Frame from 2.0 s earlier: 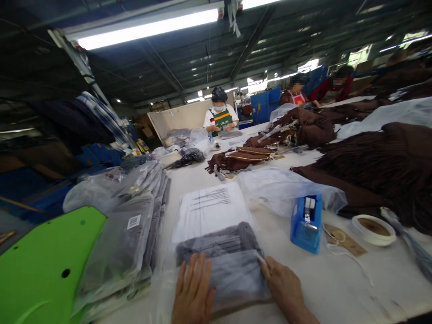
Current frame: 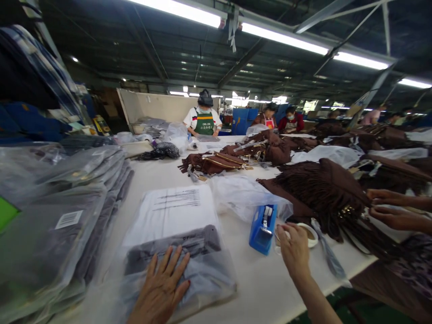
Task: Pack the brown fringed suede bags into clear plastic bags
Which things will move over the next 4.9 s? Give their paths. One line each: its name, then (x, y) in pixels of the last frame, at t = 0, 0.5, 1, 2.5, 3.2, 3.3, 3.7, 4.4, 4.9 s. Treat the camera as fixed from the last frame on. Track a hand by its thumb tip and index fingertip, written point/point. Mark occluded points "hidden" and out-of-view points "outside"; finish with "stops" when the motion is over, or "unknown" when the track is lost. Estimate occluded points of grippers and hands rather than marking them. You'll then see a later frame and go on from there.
left hand: (185, 280)/(190, 257) (186, 279)/(190, 257) (186, 280)/(190, 257) (187, 286)/(188, 256) (173, 286)/(178, 258) (171, 287)/(176, 259) (171, 282)/(177, 259) stops
right hand: (276, 227)/(277, 233) (265, 219)/(265, 226) unknown

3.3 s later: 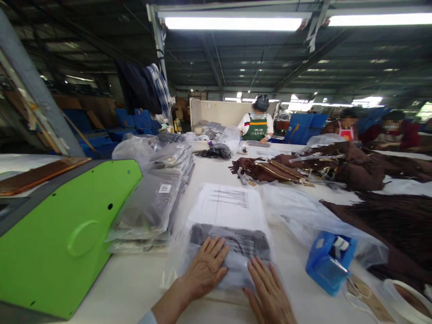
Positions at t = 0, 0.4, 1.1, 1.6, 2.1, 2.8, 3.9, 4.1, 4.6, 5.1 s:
clear plastic bag containing a dark suede bag: (228, 261) (227, 262) (227, 255) (228, 257) (227, 262) (209, 261) (210, 264) (210, 264) (210, 263) (214, 265)
left hand: (222, 268)/(229, 247) (222, 264)/(230, 247) (224, 264)/(232, 248) (224, 265)/(232, 248) (212, 258)/(224, 242) (190, 245)/(196, 229) stops
right hand: (249, 288)/(248, 265) (356, 284)/(355, 281) (336, 265)/(331, 271) (326, 274)/(321, 279) (261, 265)/(261, 269) (197, 252)/(201, 257) (199, 234)/(198, 240) (197, 231)/(198, 238) (194, 247)/(196, 253) (195, 245)/(201, 240)

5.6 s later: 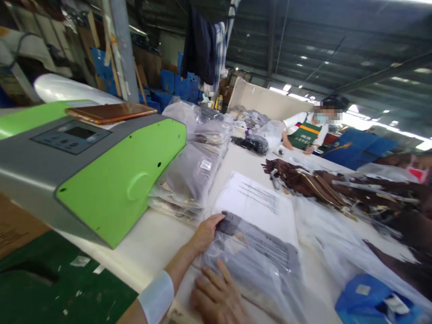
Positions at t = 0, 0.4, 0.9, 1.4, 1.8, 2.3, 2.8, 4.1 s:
clear plastic bag containing a dark suede bag: (255, 261) (252, 264) (260, 268) (267, 269) (272, 271) (272, 272) (259, 265) (255, 263)
left hand: (214, 227)/(225, 217) (214, 228)/(225, 220) (292, 312)/(325, 306) (299, 305)/(313, 322) outside (292, 312)/(315, 292) (275, 313)/(296, 283) (278, 298)/(275, 267)

